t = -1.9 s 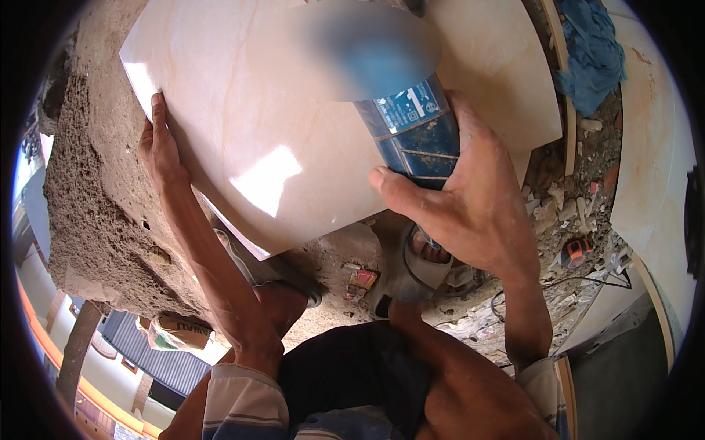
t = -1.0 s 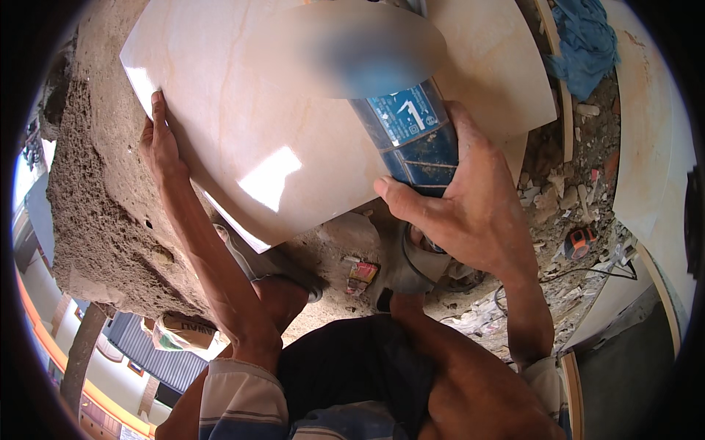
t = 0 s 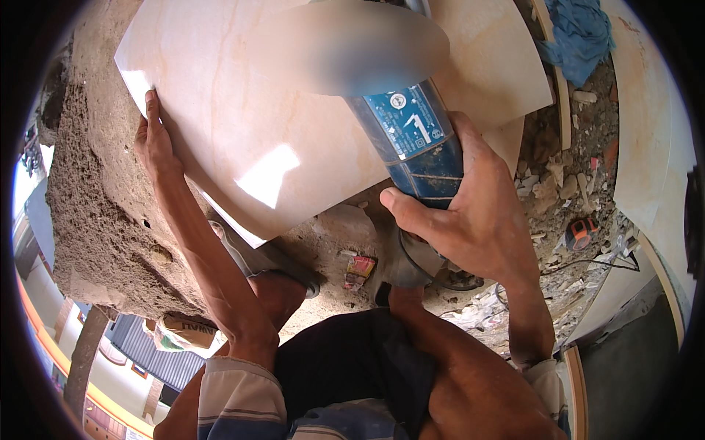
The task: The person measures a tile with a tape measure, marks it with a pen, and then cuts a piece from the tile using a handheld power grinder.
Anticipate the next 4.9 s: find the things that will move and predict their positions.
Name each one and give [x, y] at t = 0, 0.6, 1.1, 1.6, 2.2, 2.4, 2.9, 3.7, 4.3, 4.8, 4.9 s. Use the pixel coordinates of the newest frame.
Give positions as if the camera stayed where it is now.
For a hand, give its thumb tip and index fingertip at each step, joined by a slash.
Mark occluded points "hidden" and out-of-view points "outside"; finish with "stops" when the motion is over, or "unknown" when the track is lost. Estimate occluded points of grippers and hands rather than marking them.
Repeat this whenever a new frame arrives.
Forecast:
blue angle grinder: [398, 112] [405, 124] [413, 134] [419, 145] [424, 157] [427, 162] [432, 171] [440, 186] [446, 197] [450, 203] [450, 204]
right hand: [391, 195]/[418, 137] [398, 209]/[427, 147] [404, 220]/[433, 160] [410, 229]/[440, 168] [419, 239]/[444, 181] [422, 242]/[446, 186] [429, 248]/[450, 196] [441, 259]/[457, 214] [438, 270]/[462, 207] [441, 275]/[466, 215] [442, 276]/[468, 216]

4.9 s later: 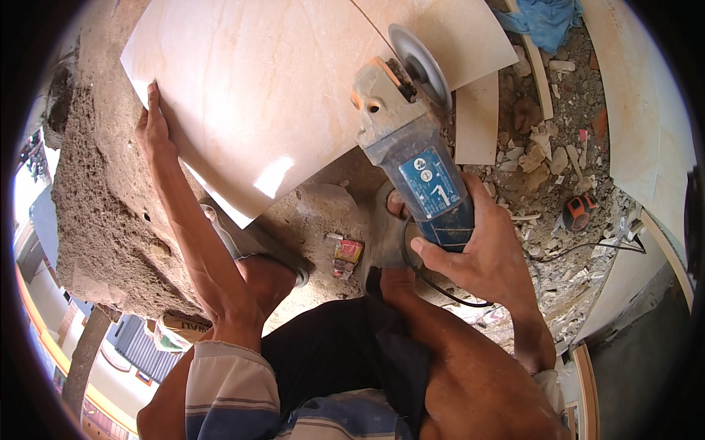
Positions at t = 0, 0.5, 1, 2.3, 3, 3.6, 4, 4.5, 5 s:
blue angle grinder: [424, 169] [429, 176] [432, 181] [315, 38] outside outside stops
left hand: [156, 84]/[162, 97] [156, 84]/[162, 94] [156, 84]/[163, 93] [163, 99]/[178, 119] [164, 106]/[178, 116] [163, 108]/[179, 122] stops
right hand: [420, 243]/[446, 184] [425, 247]/[447, 196] [428, 252]/[449, 201] [323, 147]/[353, 75] outside outside outside outside outside

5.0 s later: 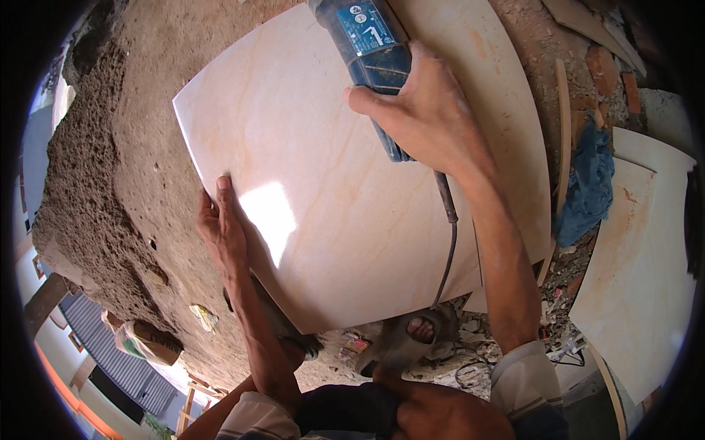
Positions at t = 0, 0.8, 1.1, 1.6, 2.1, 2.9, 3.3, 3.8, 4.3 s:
blue angle grinder: [365, 31] [358, 17] [358, 18] [365, 26] [370, 31] [376, 37] [380, 44] [385, 52] [389, 57]
right hand: [351, 102]/[397, 70] [343, 75]/[376, 83] [352, 59]/[378, 72] [353, 67]/[380, 78] [357, 65]/[384, 74] [364, 84]/[394, 98] [371, 86]/[399, 93] [380, 95]/[405, 119] [384, 97]/[412, 115]

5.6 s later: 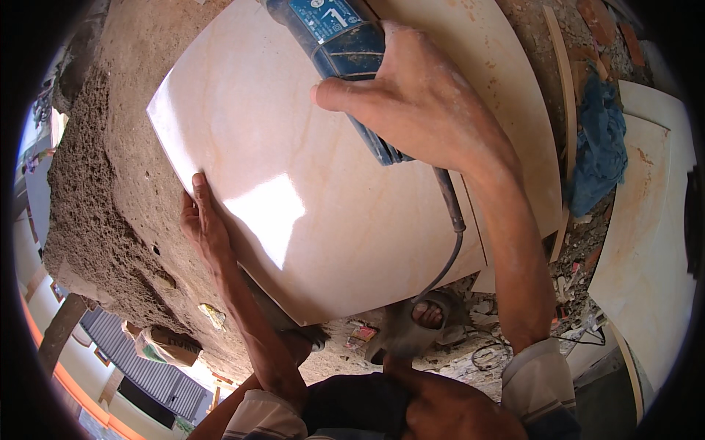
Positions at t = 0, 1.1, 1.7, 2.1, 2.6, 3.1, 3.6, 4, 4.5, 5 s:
blue angle grinder: [331, 25] [339, 36] [343, 44] [347, 45] [352, 51] [356, 59] [360, 66] [362, 70] [370, 81] [373, 89]
right hand: [340, 93]/[383, 112] [357, 110]/[404, 133] [357, 125]/[404, 130] [367, 125]/[413, 149] [370, 135]/[414, 160] [373, 145]/[415, 166] [370, 162]/[407, 150] [367, 169]/[403, 145] [384, 170]/[415, 170] [376, 188]/[408, 157]

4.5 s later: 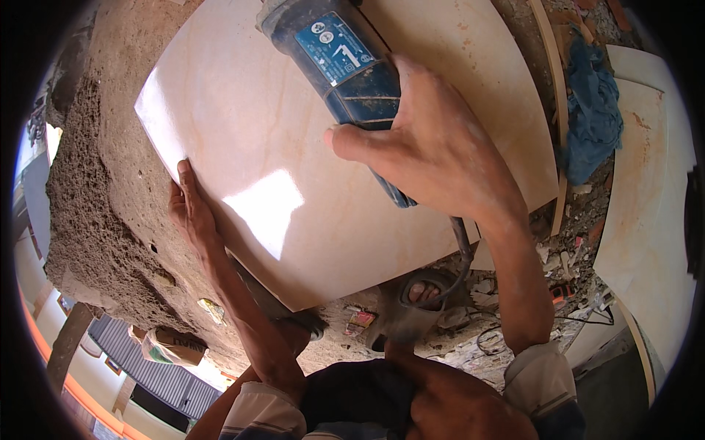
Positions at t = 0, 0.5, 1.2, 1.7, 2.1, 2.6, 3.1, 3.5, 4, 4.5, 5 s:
blue angle grinder: [335, 49] [341, 58] [349, 69] [354, 76] [359, 84] [364, 90] [372, 102] [375, 107] [377, 111] [381, 117] [386, 125]
right hand: [356, 135]/[391, 135] [350, 155]/[385, 124] [360, 166]/[392, 135] [361, 173]/[394, 136] [361, 177]/[399, 139] [367, 186]/[402, 147] [375, 195]/[408, 151] [378, 203]/[413, 156] [379, 207]/[412, 160] [385, 209]/[416, 167] [388, 215]/[420, 171]

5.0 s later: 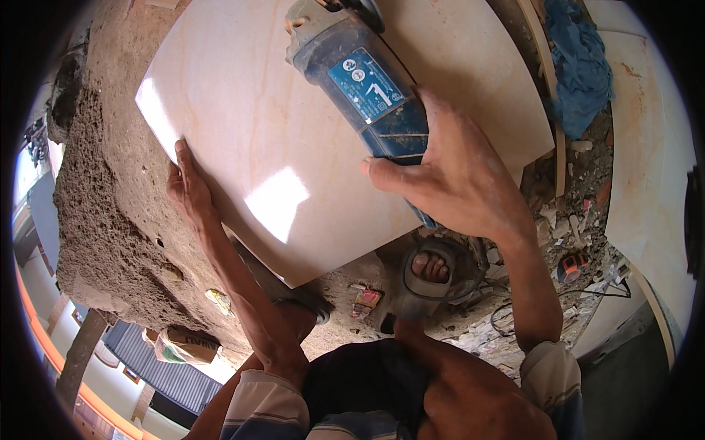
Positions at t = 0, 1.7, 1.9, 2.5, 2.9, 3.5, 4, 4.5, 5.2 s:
blue angle grinder: [362, 81] [382, 107] [386, 113] [388, 118] [392, 121] [400, 132] [401, 135] [411, 151] [416, 156]
right hand: [372, 166]/[404, 126] [390, 193]/[417, 146] [394, 198]/[420, 152] [395, 204]/[424, 157] [399, 206]/[425, 158] [405, 217]/[431, 166] [405, 219]/[433, 170] [413, 235]/[438, 178] [416, 237]/[440, 180]

